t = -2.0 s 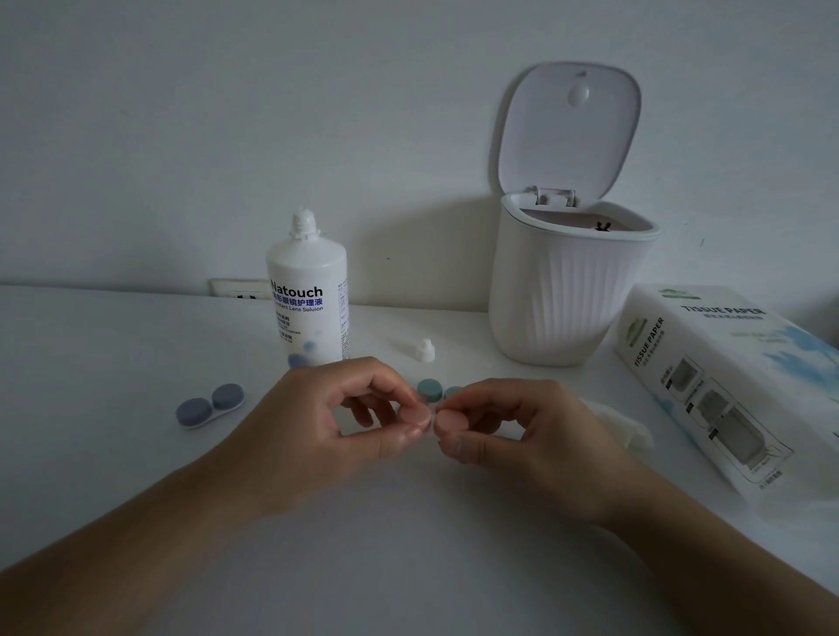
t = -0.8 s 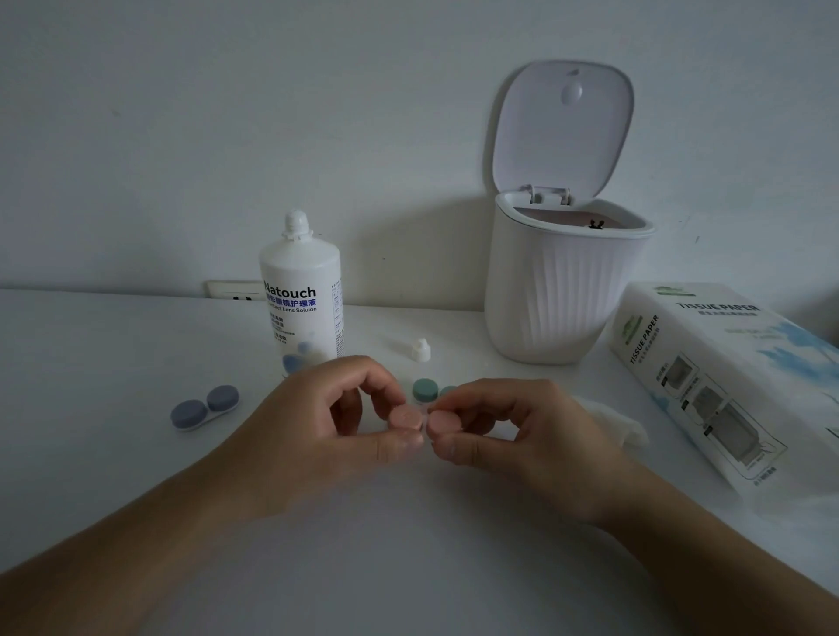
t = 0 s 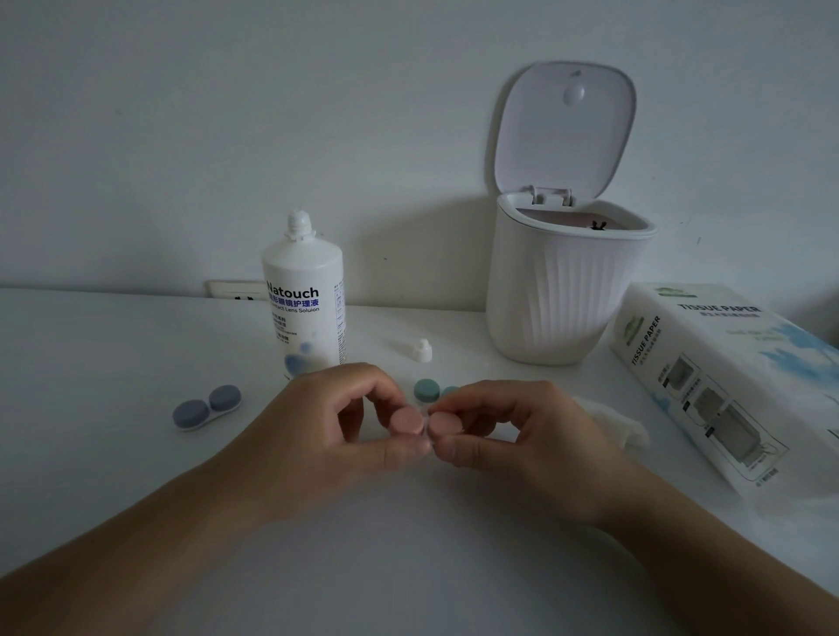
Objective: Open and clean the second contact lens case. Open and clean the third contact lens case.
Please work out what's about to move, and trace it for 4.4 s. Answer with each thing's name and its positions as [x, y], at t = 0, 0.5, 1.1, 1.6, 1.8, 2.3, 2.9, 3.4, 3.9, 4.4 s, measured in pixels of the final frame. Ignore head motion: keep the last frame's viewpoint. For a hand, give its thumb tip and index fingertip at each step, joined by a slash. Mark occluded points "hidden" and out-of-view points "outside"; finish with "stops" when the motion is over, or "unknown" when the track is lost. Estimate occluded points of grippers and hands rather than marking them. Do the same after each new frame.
coral-lidded contact lens case: [426, 424] [423, 429] [424, 433] [364, 433] [284, 431] [237, 422] stops
white contact lens case base: hidden hidden hidden [420, 423] [419, 423] [425, 442] [431, 446] [429, 455] [434, 465] [435, 470]
pink lens case cap: hidden hidden hidden [435, 414] [433, 415] [439, 435] [448, 438] [444, 445] [448, 455] [450, 459]
pink lens case cap: hidden hidden hidden [404, 416] [403, 415] [407, 435] [414, 437] [414, 447] [418, 457] [420, 460]
left hand: [420, 452]/[410, 412] [422, 446]/[414, 437] [420, 457]/[418, 425] [361, 448]/[356, 421] [282, 450]/[275, 430] [237, 447]/[218, 427] [438, 469]/[427, 425] [430, 470]/[420, 441] [436, 492]/[422, 453] [438, 496]/[424, 452]
right hand: [438, 445]/[426, 412] [440, 449]/[424, 411] [439, 454]/[427, 420] [437, 422]/[442, 405] [437, 433]/[432, 410] [436, 452]/[435, 416] [434, 450]/[449, 440] [432, 461]/[445, 451] [436, 461]/[431, 434] [442, 464]/[442, 452]

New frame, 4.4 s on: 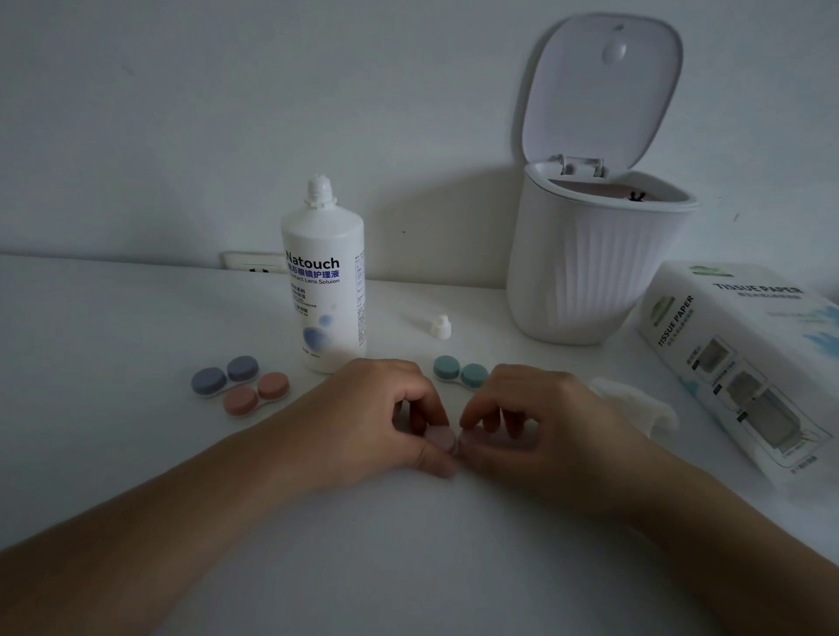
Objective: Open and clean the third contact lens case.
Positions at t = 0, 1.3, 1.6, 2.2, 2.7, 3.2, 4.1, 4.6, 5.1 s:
pink lens case cap: [472, 437] [476, 435] [476, 432] [513, 400] hidden hidden hidden hidden hidden
left hand: [459, 473]/[445, 429] [457, 468]/[445, 430] [459, 468]/[447, 428] [455, 464]/[444, 431] [455, 467]/[448, 428] [450, 457]/[457, 427] [460, 459]/[440, 438] [449, 444]/[458, 430] [449, 444]/[459, 411]
right hand: [463, 442]/[463, 429] [473, 458]/[447, 414] [469, 443]/[460, 434] [507, 407]/[518, 398] [475, 457]/[466, 419] [466, 454]/[469, 439] stops

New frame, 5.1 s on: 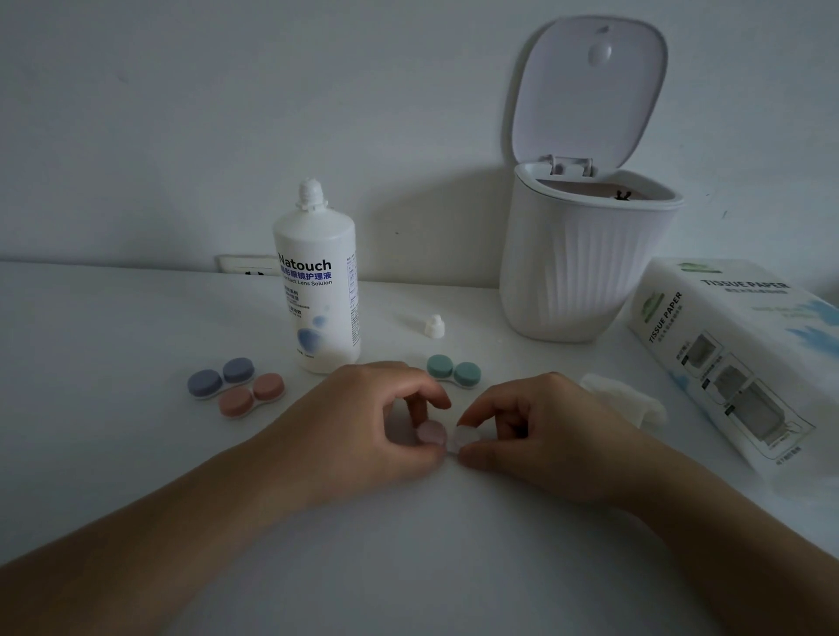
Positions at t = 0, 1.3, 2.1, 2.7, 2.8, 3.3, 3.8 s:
pink lens case cap: [431, 433] [432, 432] [432, 432] [410, 389] [411, 394] [403, 402] [403, 402]
left hand: [442, 441]/[452, 409] [444, 441]/[458, 417] [429, 444]/[460, 425] [425, 397]/[414, 384] [422, 398]/[414, 386] [427, 439]/[434, 403] [445, 462]/[440, 429]

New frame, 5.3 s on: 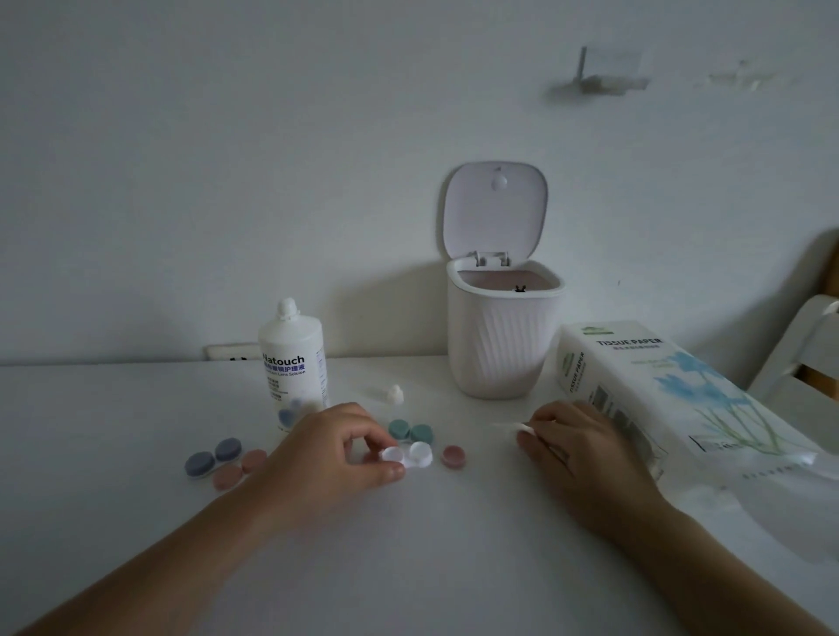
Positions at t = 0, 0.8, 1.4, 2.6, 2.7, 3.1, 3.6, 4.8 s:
white contact lens case base: [406, 456] [459, 265] [468, 259] hidden hidden hidden [471, 276] [403, 420]
crumpled white tissue: [519, 429] [534, 422] [535, 418] [537, 420] [536, 421] [539, 423] [546, 411] [425, 428]
left hand: [402, 471]/[396, 458] [452, 269]/[445, 271] [460, 264]/[466, 251] [467, 241]/[479, 261] [464, 244]/[472, 265] [477, 248]/[485, 269] [467, 289]/[462, 277] [418, 437]/[414, 410]
right hand: [523, 434]/[529, 442] [532, 422]/[568, 458] [538, 420]/[571, 454] [539, 421]/[571, 453] [540, 421]/[569, 452] [546, 421]/[563, 453] [543, 413]/[584, 446] [424, 421]/[440, 424]

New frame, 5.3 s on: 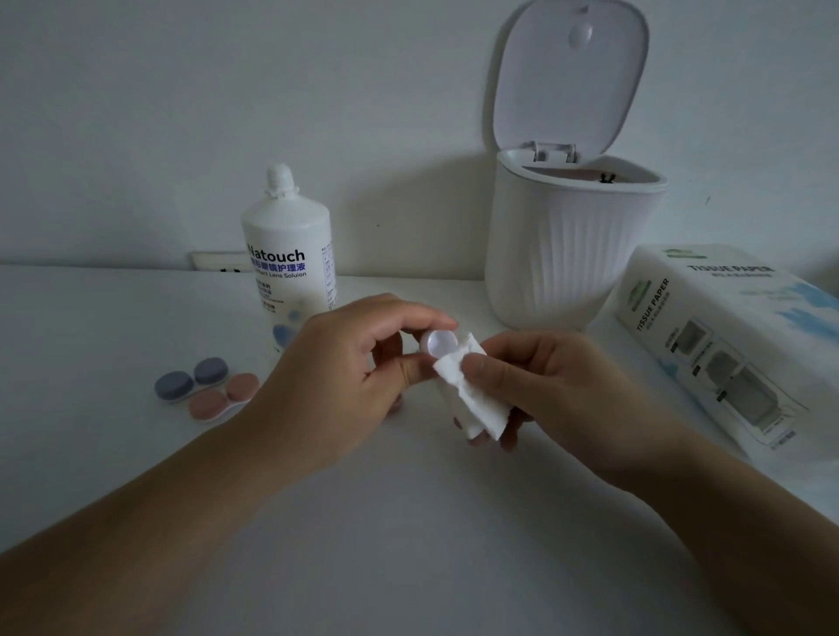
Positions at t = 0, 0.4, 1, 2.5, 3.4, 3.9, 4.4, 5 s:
white contact lens case base: [447, 349] [452, 367] [449, 372] [448, 349] [446, 382] [450, 344] [445, 334] [470, 341]
crumpled white tissue: [472, 388] [475, 414] [476, 415] [479, 378] [486, 364] [540, 311] hidden hidden
left hand: [446, 358]/[456, 327] [435, 373]/[460, 346] [446, 378]/[451, 352] [442, 366]/[459, 331] [477, 411]/[447, 377] [448, 371]/[439, 349] [449, 346]/[440, 320] [438, 335]/[420, 283]
right hand: [469, 355]/[455, 384] [460, 379]/[457, 412] [462, 382]/[452, 405] [465, 358]/[460, 385] [478, 346]/[471, 386] [551, 310]/[539, 308] [504, 343]/[485, 296] [492, 357]/[473, 342]

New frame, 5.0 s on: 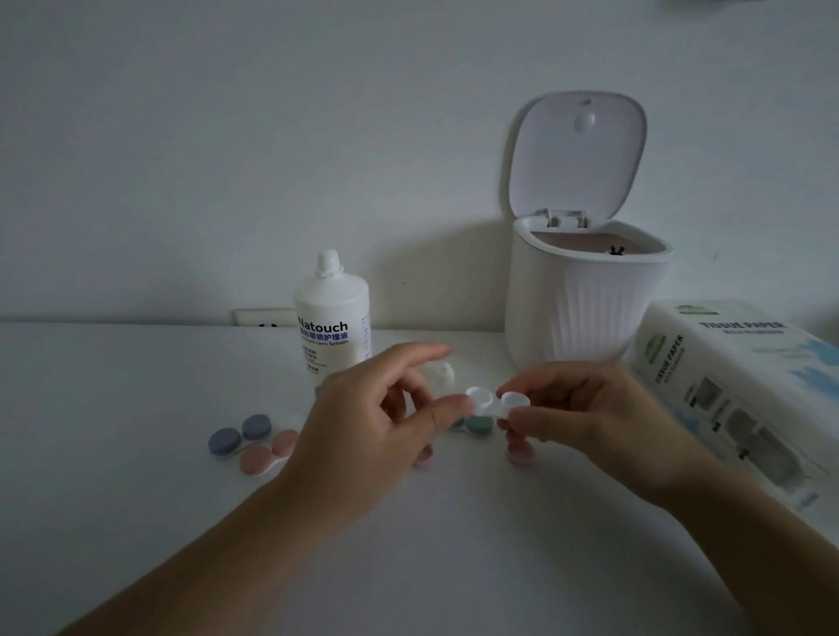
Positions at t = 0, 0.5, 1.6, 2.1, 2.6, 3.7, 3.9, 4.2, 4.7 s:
white contact lens case base: [497, 401] [503, 383] [486, 400] [476, 418] stops
contact lens solution bottle: [333, 328] [338, 346] [375, 361] [378, 367] [375, 362] [368, 355] stops
left hand: [469, 400]/[451, 350] [363, 328]/[286, 269] [379, 401]/[378, 325] [362, 393]/[381, 330] [358, 384]/[380, 327] [350, 371]/[374, 321] stops
right hand: [518, 418]/[499, 401] [512, 399]/[502, 386] [505, 420]/[484, 397] [486, 437]/[478, 419] stops

